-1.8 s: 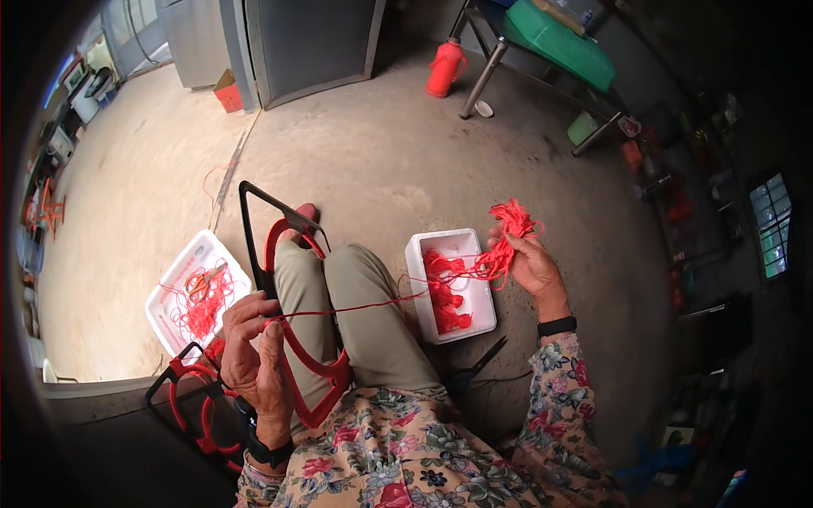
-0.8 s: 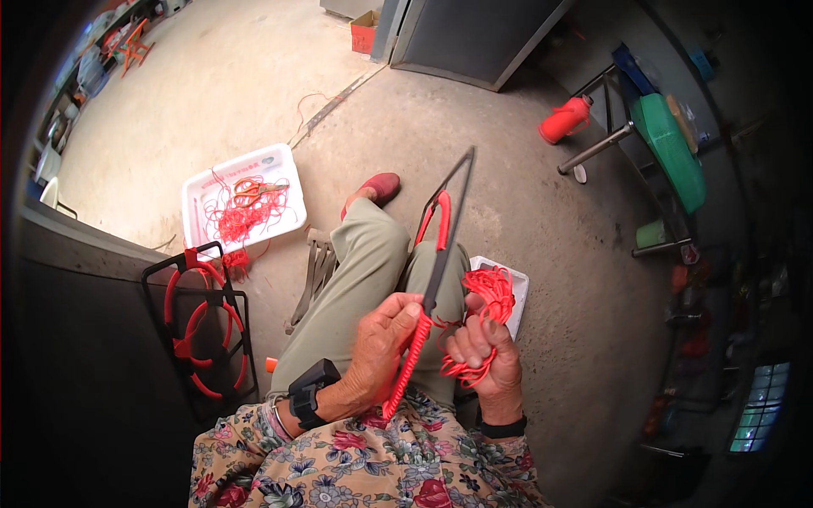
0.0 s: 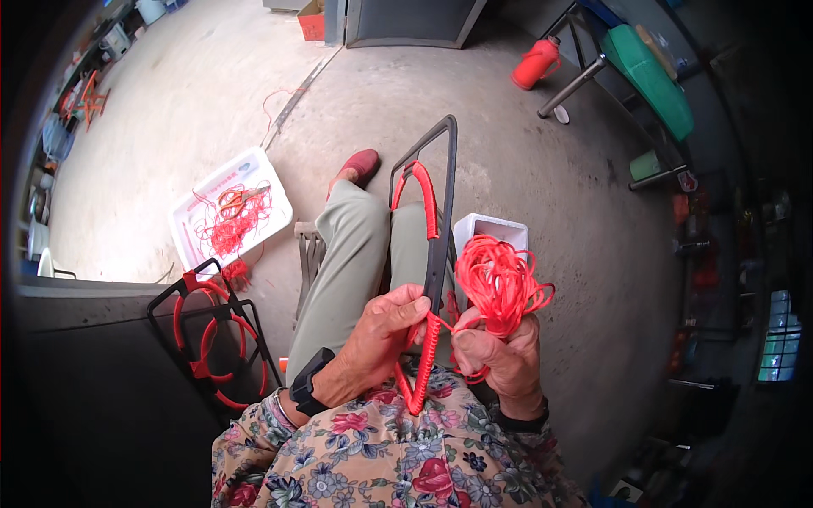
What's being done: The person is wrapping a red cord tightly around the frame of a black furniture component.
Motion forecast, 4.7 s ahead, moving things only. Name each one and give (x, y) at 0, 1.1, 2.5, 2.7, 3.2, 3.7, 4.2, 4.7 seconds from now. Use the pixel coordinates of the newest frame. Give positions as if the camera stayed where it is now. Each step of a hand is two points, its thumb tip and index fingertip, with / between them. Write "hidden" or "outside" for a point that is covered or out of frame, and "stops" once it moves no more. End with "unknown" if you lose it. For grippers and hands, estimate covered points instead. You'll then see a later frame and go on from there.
bundle of red cord: (497, 295) (455, 215) (446, 231) (585, 246) (639, 346) (456, 286) (663, 348) (519, 369)
left hand: (424, 301)/(435, 301) (436, 283)/(433, 278) (421, 256)/(432, 271) (415, 269)/(430, 278) (412, 277)/(429, 276) (423, 284)/(434, 287) (456, 291)/(463, 288) (463, 281)/(474, 283)
right hand: (469, 331)/(463, 326) (440, 262)/(429, 241) (466, 257)/(457, 247) (585, 248)/(572, 219) (632, 334)/(632, 332) (449, 304)/(437, 302) (620, 404)/(604, 400) (591, 443)/(563, 442)

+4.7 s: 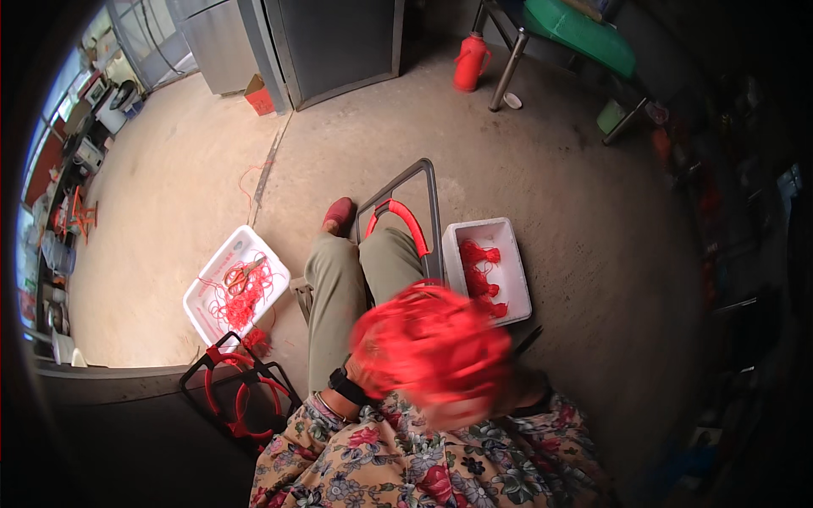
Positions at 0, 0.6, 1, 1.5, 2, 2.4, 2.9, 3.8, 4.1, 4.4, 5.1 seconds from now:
bundle of red cord: (432, 345) (498, 290) (483, 298) (475, 300) (483, 313) (476, 311) (486, 328) (494, 236) (451, 259) (429, 262) (421, 265)
left hand: (426, 290)/(438, 288) (401, 291)/(413, 300) (418, 291)/(430, 295) (432, 288)/(444, 296) (429, 294)/(445, 301) (427, 301)/(442, 303) (429, 307)/(438, 310) (406, 298)/(408, 291) (412, 298)/(414, 297) (455, 327)/(457, 308) (470, 330)/(479, 308)
right hand: (540, 407)/(517, 411) (497, 296)/(486, 317) (446, 316)/(450, 316) (452, 317)/(463, 307) (468, 333)/(465, 340) (468, 338)/(472, 353) (484, 339)/(483, 350) (485, 250)/(486, 249) (458, 283)/(457, 270) (452, 295)/(446, 276) (446, 295)/(438, 282)

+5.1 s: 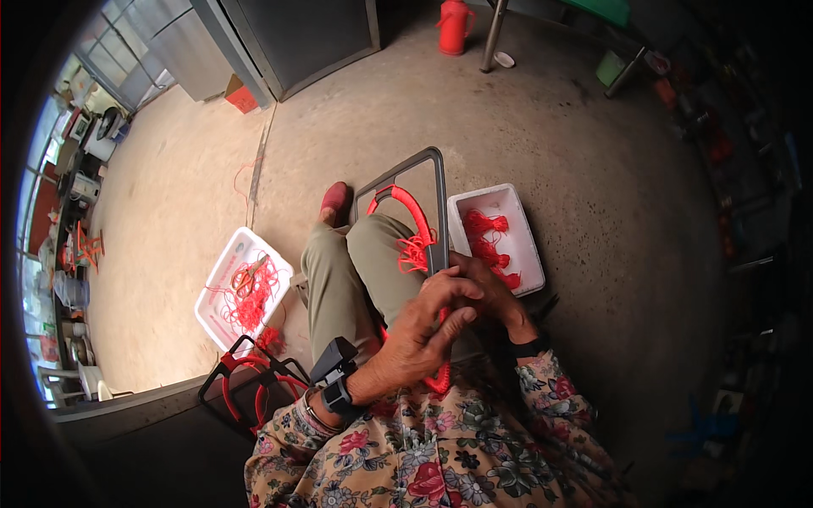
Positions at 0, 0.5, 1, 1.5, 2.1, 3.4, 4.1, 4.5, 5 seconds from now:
bundle of red cord: (417, 251) (398, 252) (388, 261) (448, 294) (634, 309) (523, 281) (493, 324) (507, 304) (383, 282)
left hand: (469, 326)/(477, 302) (397, 276)/(392, 262) (383, 278)/(391, 288) (393, 283)/(399, 273) (411, 292)/(425, 289) (423, 292)/(440, 290) (426, 304)/(429, 305) (430, 297)/(436, 302) (403, 279)/(415, 265)
right hand: (446, 283)/(437, 268) (421, 290)/(419, 280) (446, 324)/(446, 316) (467, 329)/(471, 291) (629, 292)/(628, 289) (519, 290)/(513, 308) (492, 348)/(498, 372) (506, 308)/(497, 309) (411, 285)/(398, 265)

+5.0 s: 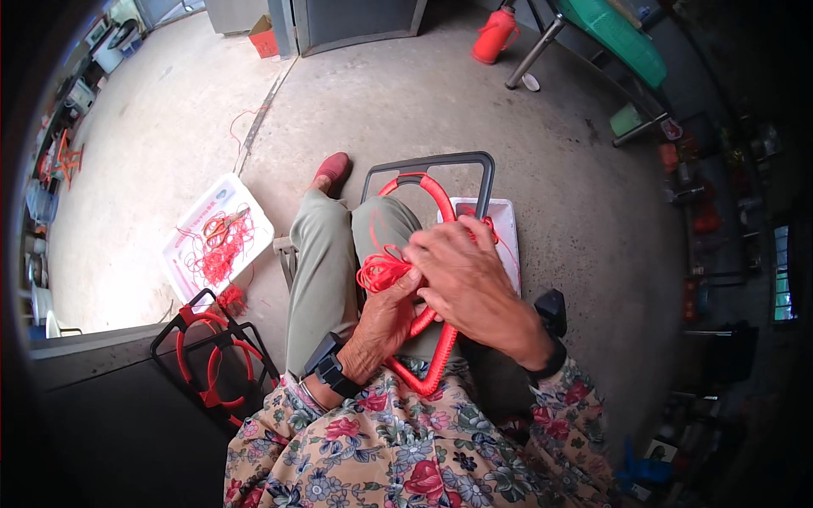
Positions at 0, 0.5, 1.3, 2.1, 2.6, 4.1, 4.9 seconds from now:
bundle of red cord: (394, 269) (421, 257) (628, 325) (548, 332) (393, 451) (405, 262) (601, 296)
left hand: (413, 270)/(423, 258) (425, 274)/(433, 277) (430, 291)/(432, 299) (409, 273)/(427, 281) (414, 292)/(427, 286) (392, 271)/(385, 288) (398, 274)/(406, 282)
right hand: (428, 278)/(422, 256) (451, 293)/(451, 278) (627, 327)/(619, 329) (530, 368)/(529, 381) (424, 476)/(430, 444) (432, 275)/(435, 242) (605, 304)/(593, 282)

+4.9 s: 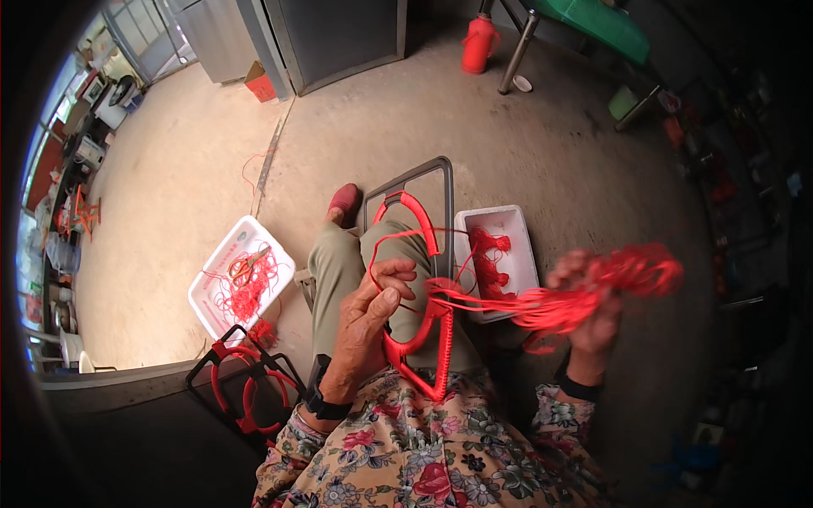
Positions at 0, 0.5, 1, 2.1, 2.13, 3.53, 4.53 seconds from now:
bundle of red cord: (597, 286) (582, 338) (493, 309) (502, 298) (503, 302) (406, 280) (347, 256)
left hand: (393, 291)/(405, 299) (428, 286)/(445, 289) (430, 286)/(441, 286) (452, 308)/(454, 310) (451, 309)/(454, 310) (288, 302)/(307, 294) (273, 317)/(296, 305)
right hand: (601, 294)/(587, 274) (579, 327)/(578, 337) (492, 328)/(490, 350) (482, 317)/(482, 327) (480, 319)/(482, 329) (392, 297)/(385, 300) (325, 291)/(317, 284)

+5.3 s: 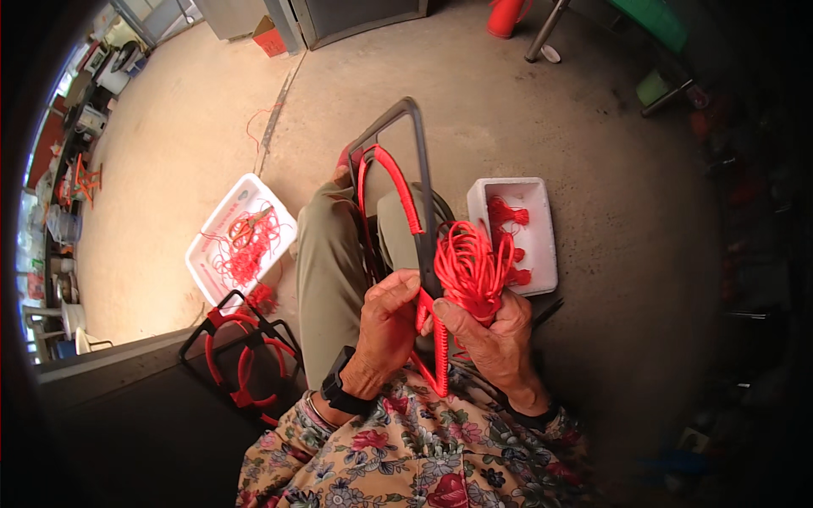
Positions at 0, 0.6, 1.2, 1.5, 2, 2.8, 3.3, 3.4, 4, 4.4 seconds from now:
bundle of red cord: (474, 273) (530, 306) (533, 303) (544, 305) (444, 226) (442, 240) (439, 246) (438, 249) (692, 310) (571, 285)
left hand: (408, 277)/(424, 276) (462, 292)/(475, 297) (473, 290)/(481, 301) (479, 291)/(487, 297) (455, 254)/(460, 234) (417, 239)/(428, 239) (437, 263)/(437, 248) (443, 267)/(445, 250) (464, 287)/(471, 288) (463, 291)/(465, 295)
right hand: (441, 307)/(447, 294) (519, 315)/(514, 320) (505, 318)/(505, 322) (539, 305)/(534, 306) (488, 249)/(457, 193) (503, 303)/(507, 306) (468, 283)/(466, 261) (466, 283)/(462, 258) (690, 322)/(680, 327) (563, 297)/(557, 310)

